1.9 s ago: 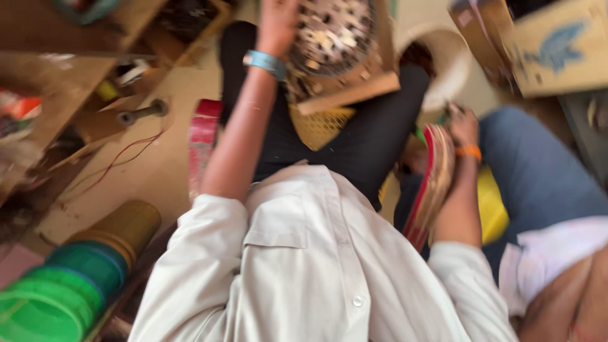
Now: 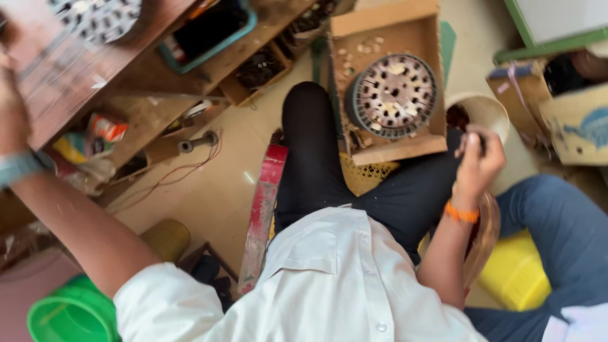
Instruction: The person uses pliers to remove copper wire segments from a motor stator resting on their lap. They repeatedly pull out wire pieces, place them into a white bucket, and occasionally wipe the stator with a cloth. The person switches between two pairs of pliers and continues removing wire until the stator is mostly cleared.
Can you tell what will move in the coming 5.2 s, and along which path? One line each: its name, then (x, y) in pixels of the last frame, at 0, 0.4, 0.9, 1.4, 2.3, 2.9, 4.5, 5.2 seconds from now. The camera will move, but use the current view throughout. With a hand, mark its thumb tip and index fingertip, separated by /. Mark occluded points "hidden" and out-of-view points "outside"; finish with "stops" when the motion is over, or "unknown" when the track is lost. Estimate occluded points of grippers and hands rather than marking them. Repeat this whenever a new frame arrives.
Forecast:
left hand: (38, 63)/(11, 33) (289, 147)/(295, 123) (332, 140)/(334, 123) (340, 165)/(342, 146) (348, 173)/(351, 155) (349, 174)/(350, 159) (355, 177)/(358, 166) (354, 173)/(359, 162)
right hand: (473, 138)/(471, 133) (432, 117)/(441, 106) (425, 106)/(422, 96) (435, 70)/(437, 65) (385, 111)/(379, 103) (439, 59)/(439, 55) (408, 70)/(416, 61) (416, 66)/(419, 61)

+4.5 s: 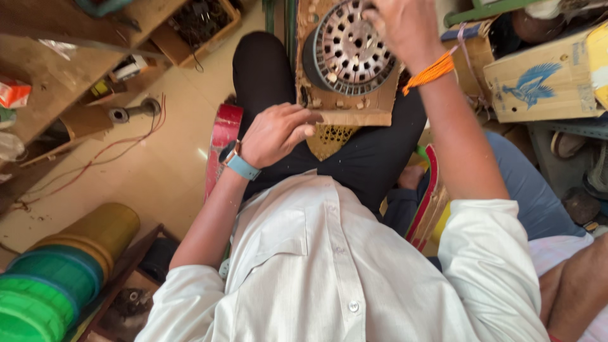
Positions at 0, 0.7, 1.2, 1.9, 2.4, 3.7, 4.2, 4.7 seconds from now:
left hand: (315, 131)/(317, 120) (314, 125)/(318, 115) (303, 123)/(311, 114) (362, 81)/outside (310, 58)/(312, 52) (265, 97)/(296, 96) (246, 109)/(289, 96) (231, 96)/(279, 94)
right hand: (365, 15)/(374, 5) (374, 9)/(378, 3) (372, 13)/(383, 5) (404, 9)/(409, 7) (425, 27)/(414, 22) (346, 66)/(347, 61) (353, 50)/(355, 51) unknown

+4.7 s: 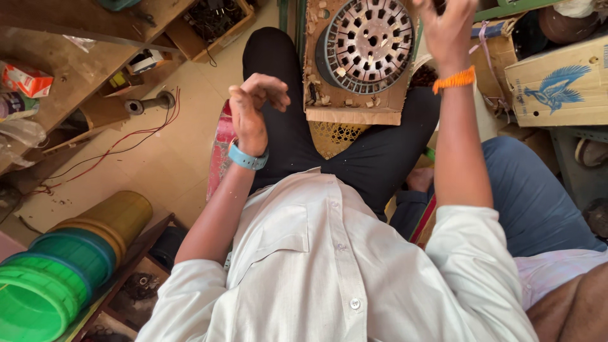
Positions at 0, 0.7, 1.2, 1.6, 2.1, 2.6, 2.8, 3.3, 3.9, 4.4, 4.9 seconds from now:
left hand: (230, 91)/(281, 91) (223, 86)/(273, 90) (221, 85)/(273, 91) (220, 87)/(270, 93) (227, 84)/(275, 93) (232, 82)/(279, 92) (231, 82)/(268, 90) (244, 78)/(266, 88) (263, 82)/(282, 93) (320, 61)/(335, 66) outside

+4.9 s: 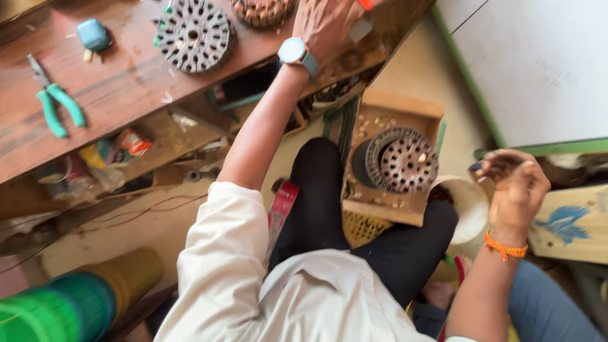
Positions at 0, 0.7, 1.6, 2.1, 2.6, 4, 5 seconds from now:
stripped slotted metal stator: (409, 162) (409, 162) (390, 151) (411, 143) (397, 147) (385, 137) (400, 165)
dark olive cloth: hidden outside (480, 268) (496, 257) (465, 166) (408, 172) (395, 198)
left hand: (363, 14)/outside (363, 15)/outside (387, 188)/(417, 141) (409, 176)/(427, 116) (381, 145)/(409, 118) (362, 141)/(395, 131) (370, 191)/(408, 118)
right hand: (533, 166)/(500, 157) outside (500, 255)/(486, 258) (515, 258)/(511, 256) (467, 175)/(485, 157) (407, 177)/(413, 156) (428, 156)/(405, 145)

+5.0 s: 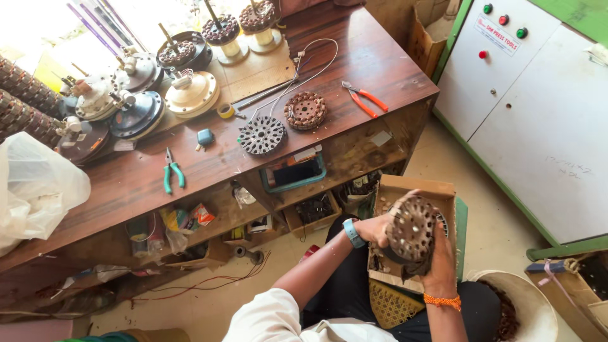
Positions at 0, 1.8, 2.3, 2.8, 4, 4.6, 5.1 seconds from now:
stripped slotted metal stator: (413, 229) (281, 163) (263, 133) hidden (264, 127) (263, 142) (263, 142)
dark olive cloth: (418, 267) (546, 301) (523, 308) (522, 311) (392, 91) hidden hidden
copper-wound stator: (305, 110) (305, 110) (305, 110) (305, 110) (305, 110) (341, 140) (381, 172)
left hand: (383, 246)/(415, 190) (285, 171)/(275, 140) (284, 138)/(262, 132) unknown
right hand: (441, 224)/(422, 217) (546, 300)/(544, 285) (529, 304)/(536, 298) (524, 306)/(533, 299) (416, 115)/(416, 106) outside outside

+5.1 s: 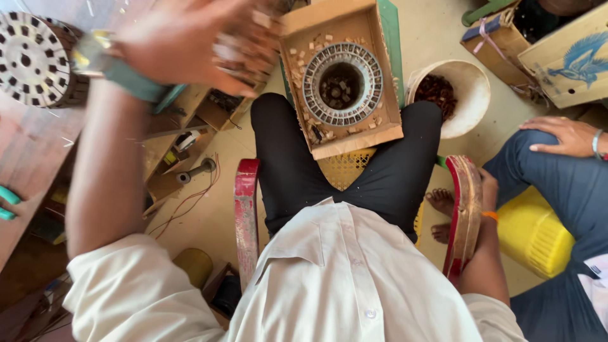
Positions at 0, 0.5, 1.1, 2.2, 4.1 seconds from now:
copper-wound stator: (247, 48) (348, 73) (345, 78) (365, 74) (376, 72)
left hand: (241, 90)/(251, 14) (365, 105)/(366, 38) (320, 110)/(341, 80) (360, 110)/(365, 95) (368, 87)/(365, 74)
right hand: (474, 172)/(471, 169) (467, 177)/(462, 172) (461, 172)/(455, 163) (473, 162)/(471, 155) outside

